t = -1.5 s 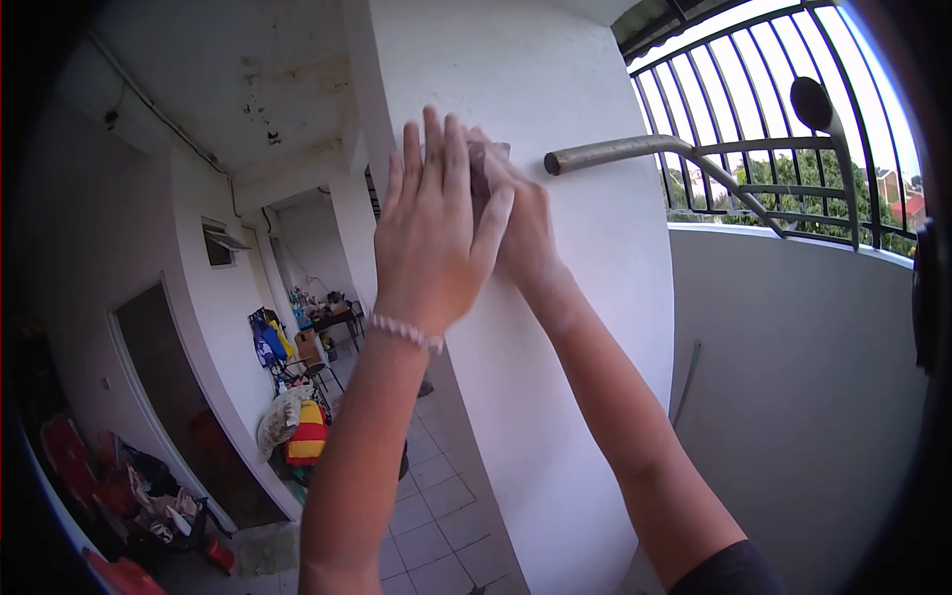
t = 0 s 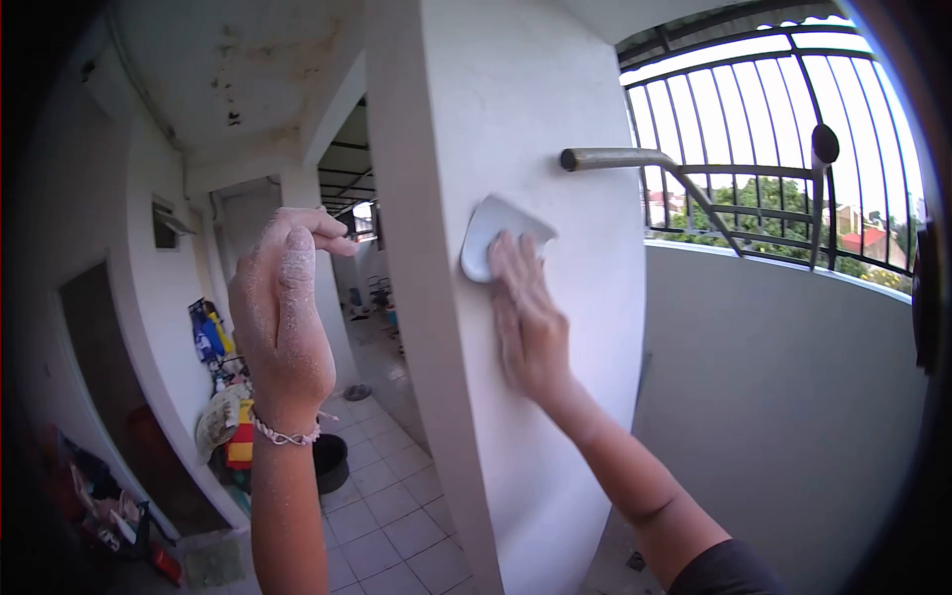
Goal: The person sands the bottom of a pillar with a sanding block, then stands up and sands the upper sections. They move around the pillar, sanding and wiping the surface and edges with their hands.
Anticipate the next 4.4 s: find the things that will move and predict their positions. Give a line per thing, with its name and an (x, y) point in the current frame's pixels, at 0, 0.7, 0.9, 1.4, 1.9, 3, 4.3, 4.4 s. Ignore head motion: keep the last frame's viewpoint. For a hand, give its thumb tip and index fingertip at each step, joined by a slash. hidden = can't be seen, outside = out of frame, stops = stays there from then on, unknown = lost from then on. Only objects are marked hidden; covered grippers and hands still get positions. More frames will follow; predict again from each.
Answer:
gray sandpaper sheet: (503, 238) (529, 271) (578, 390) (660, 457) (632, 221) (637, 358) (632, 412) (618, 431)
left hand: (287, 229)/(339, 233) (502, 160)/(484, 101) (533, 197)/(518, 124) (580, 386)/(589, 330) (512, 383)/(494, 319) (507, 421)/(494, 379) (491, 495)/(463, 471) (490, 492)/(464, 467)
right hand: (499, 275)/(492, 225) (535, 323)/(524, 276) (591, 429)/(580, 409) (661, 456)/(649, 455) (610, 209)/(614, 181) (624, 374)/(637, 354) (618, 418)/(628, 410) (607, 434)/(618, 425)

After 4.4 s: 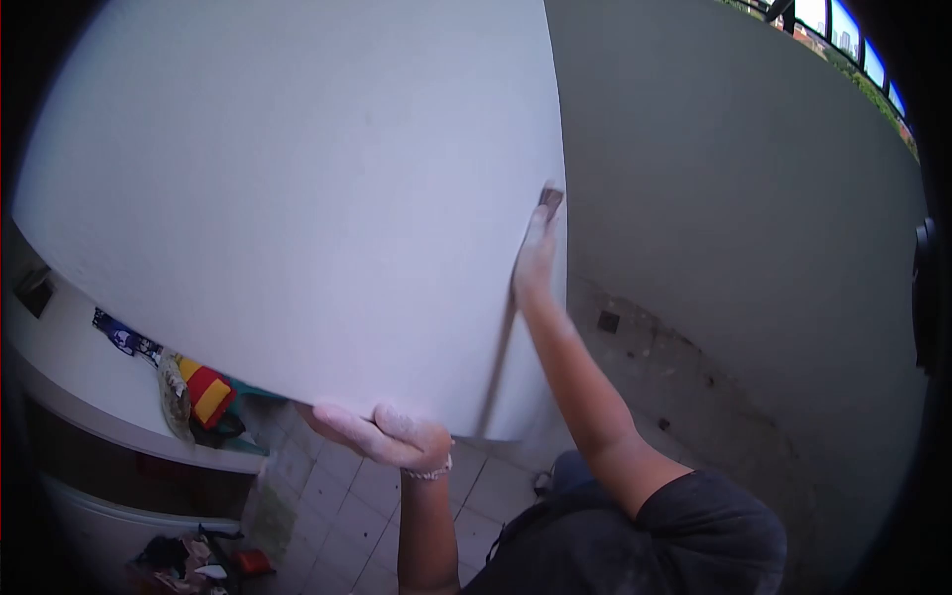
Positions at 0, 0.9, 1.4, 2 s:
gray sandpaper sheet: (550, 201) (508, 246) (470, 334) (481, 291)
right hand: (535, 209)/(546, 191) (497, 262)/(512, 218) (465, 312)/(491, 264) (481, 275)/(502, 233)

